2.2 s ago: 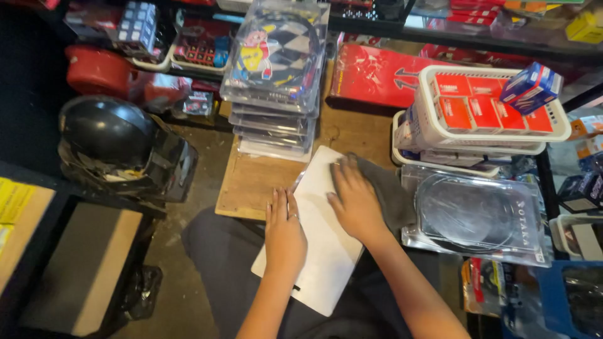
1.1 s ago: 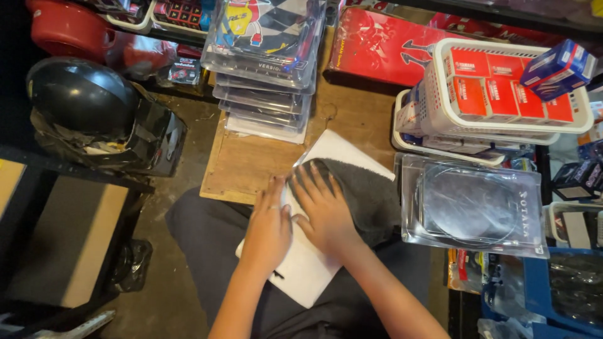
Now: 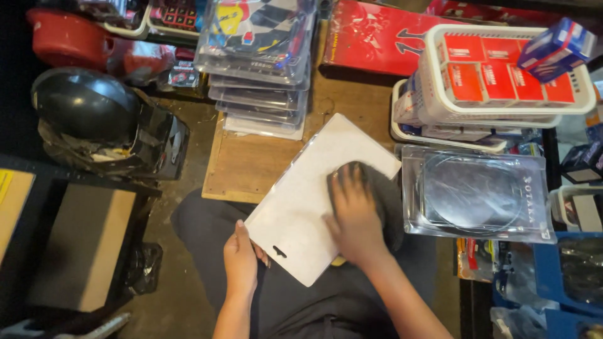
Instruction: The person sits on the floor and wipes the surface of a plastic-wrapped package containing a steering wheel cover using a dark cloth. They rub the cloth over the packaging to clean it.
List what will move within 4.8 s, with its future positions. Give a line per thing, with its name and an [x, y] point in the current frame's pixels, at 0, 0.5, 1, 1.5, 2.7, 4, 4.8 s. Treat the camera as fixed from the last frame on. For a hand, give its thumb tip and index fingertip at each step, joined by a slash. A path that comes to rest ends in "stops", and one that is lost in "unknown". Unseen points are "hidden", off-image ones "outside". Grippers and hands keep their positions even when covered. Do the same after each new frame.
checkered-print cable package with white back: [323, 200] [336, 198] [376, 194] [343, 240] [422, 216] [510, 206] [510, 201]
dark gray cloth: [372, 202] [361, 228] [384, 221] [389, 246] [385, 284] [418, 266] [363, 252]
right hand: [326, 216]/[334, 174] [334, 283]/[322, 234] [360, 244]/[347, 223] [390, 279]/[384, 251] [455, 266]/[440, 250] [472, 243]/[454, 255] [378, 265]/[372, 276]

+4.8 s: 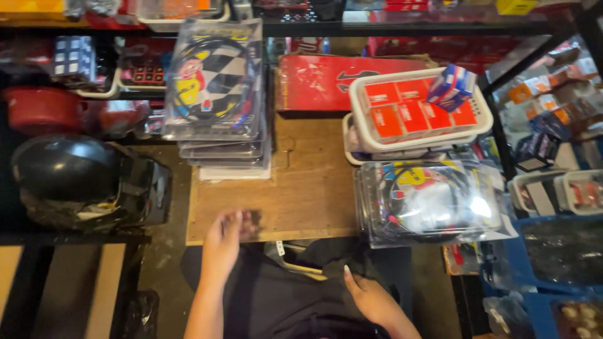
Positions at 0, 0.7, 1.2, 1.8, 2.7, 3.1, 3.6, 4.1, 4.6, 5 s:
dark gray cloth: [334, 264] [338, 269] [342, 265] [362, 266] [414, 253] [350, 233] [304, 207] [315, 223] [319, 205] [314, 219]
checkered-print cable package: [215, 81] [212, 83] [209, 83] [275, 202] [287, 211] [282, 207] [277, 204] [276, 201] [282, 202] [281, 203]
left hand: [238, 216]/[243, 213] [210, 144]/[219, 140] [215, 137]/[223, 140] [273, 276]/[278, 283] [256, 272]/[262, 272] [252, 278]/[255, 266] [267, 269]/[252, 239] [282, 260]/[259, 231] stops
right hand: [347, 274]/[348, 284] [340, 296]/[337, 294] [350, 294]/[350, 285] [369, 281]/[370, 275] [493, 255]/[469, 225] [400, 227]/[383, 203] [264, 220]/[262, 195] [283, 246]/[284, 216] [288, 228]/[301, 198] [281, 244]/[296, 216]

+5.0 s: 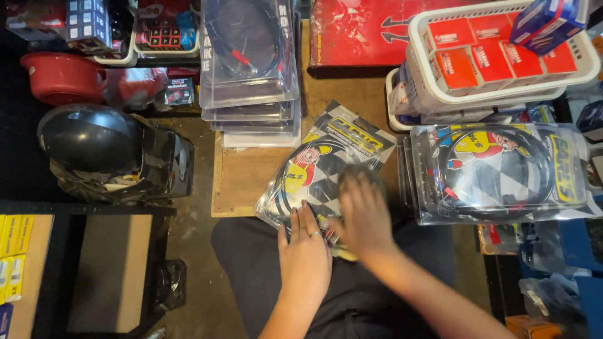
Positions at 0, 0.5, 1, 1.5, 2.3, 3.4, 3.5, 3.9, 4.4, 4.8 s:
dark gray cloth: [360, 193] [365, 181] [364, 186] [365, 178] [370, 202] [359, 207] [358, 204] [360, 202] [367, 191] [370, 188]
left hand: [323, 239]/[302, 205] [317, 236]/[302, 206] [314, 238]/[304, 211] [316, 239]/[305, 214] [325, 226]/[313, 185] [319, 223]/[304, 183] [321, 222]/[303, 183] [310, 220]/[302, 182] [314, 217]/[298, 184] [313, 218]/[298, 188]
right hand: [323, 219]/[340, 189] [326, 209]/[343, 176] [329, 214]/[343, 180] [325, 208]/[344, 175] [328, 224]/[345, 195] [329, 235]/[339, 201] [330, 229]/[340, 199] [333, 225]/[342, 201] [353, 207]/[347, 186] [355, 205]/[356, 182]

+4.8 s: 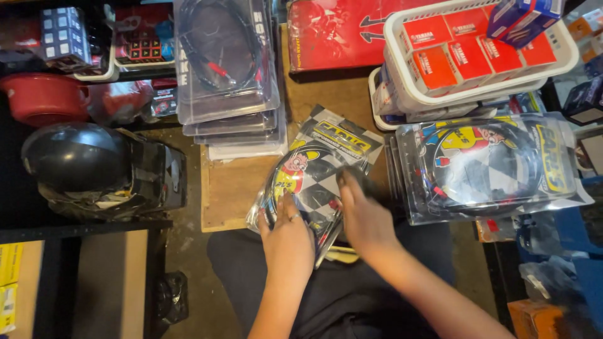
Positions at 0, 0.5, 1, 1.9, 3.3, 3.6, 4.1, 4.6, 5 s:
dark gray cloth: [358, 190] [359, 184] [359, 185] [352, 203] [335, 212] [336, 199] [332, 211] [335, 197] [333, 199]
checkered-print cable package: [316, 179] [311, 174] [310, 175] [302, 184] [307, 182] [307, 182] [309, 183] stops
right hand: [344, 208]/[343, 185] [326, 210]/[339, 178] [328, 210]/[344, 179] [320, 214]/[331, 180] [318, 236]/[316, 210] [319, 222]/[313, 198] [314, 233]/[304, 210] [320, 221]/[306, 196] [316, 216]/[310, 188]

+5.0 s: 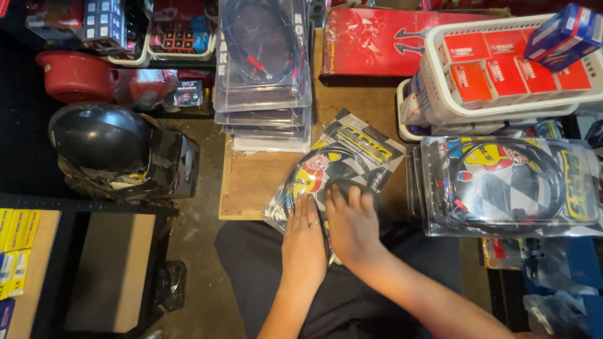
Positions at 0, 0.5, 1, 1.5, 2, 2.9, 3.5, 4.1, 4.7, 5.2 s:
dark gray cloth: [353, 200] [367, 206] [365, 197] [368, 206] [374, 209] [373, 218] [368, 214] [365, 209] [371, 198] [370, 202]
right hand: [335, 215]/[332, 187] [335, 180]/[333, 150] [334, 184]/[332, 153] [335, 192]/[335, 164] [338, 197]/[340, 170] [327, 193]/[325, 166] [322, 189]/[327, 162] [317, 184]/[316, 164] [335, 162]/[336, 133] [331, 175]/[326, 151]

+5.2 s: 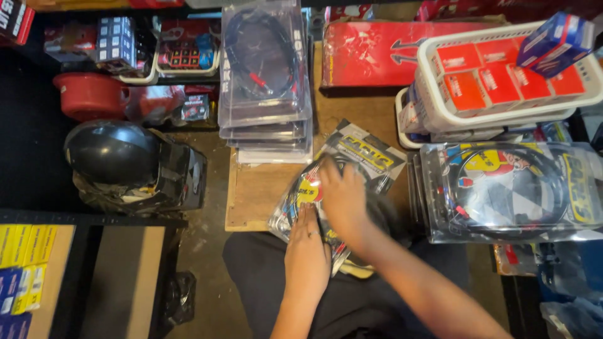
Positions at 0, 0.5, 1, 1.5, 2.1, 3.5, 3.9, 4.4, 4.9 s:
dark gray cloth: [372, 209] [370, 219] [374, 206] [375, 202] [373, 213] [372, 221] [374, 219] [370, 221] [375, 211]
left hand: [320, 245]/[308, 207] [325, 240]/[310, 208] [321, 242]/[310, 208] [320, 244]/[311, 207] [323, 243]/[311, 207] [325, 241]/[314, 207] stops
right hand: [333, 184]/[327, 161] [322, 196]/[321, 167] [335, 171]/[330, 148] [342, 184]/[333, 154] [337, 198]/[324, 175] [339, 196]/[333, 176] [335, 195]/[331, 171] [326, 199]/[326, 171] [331, 195]/[329, 163]

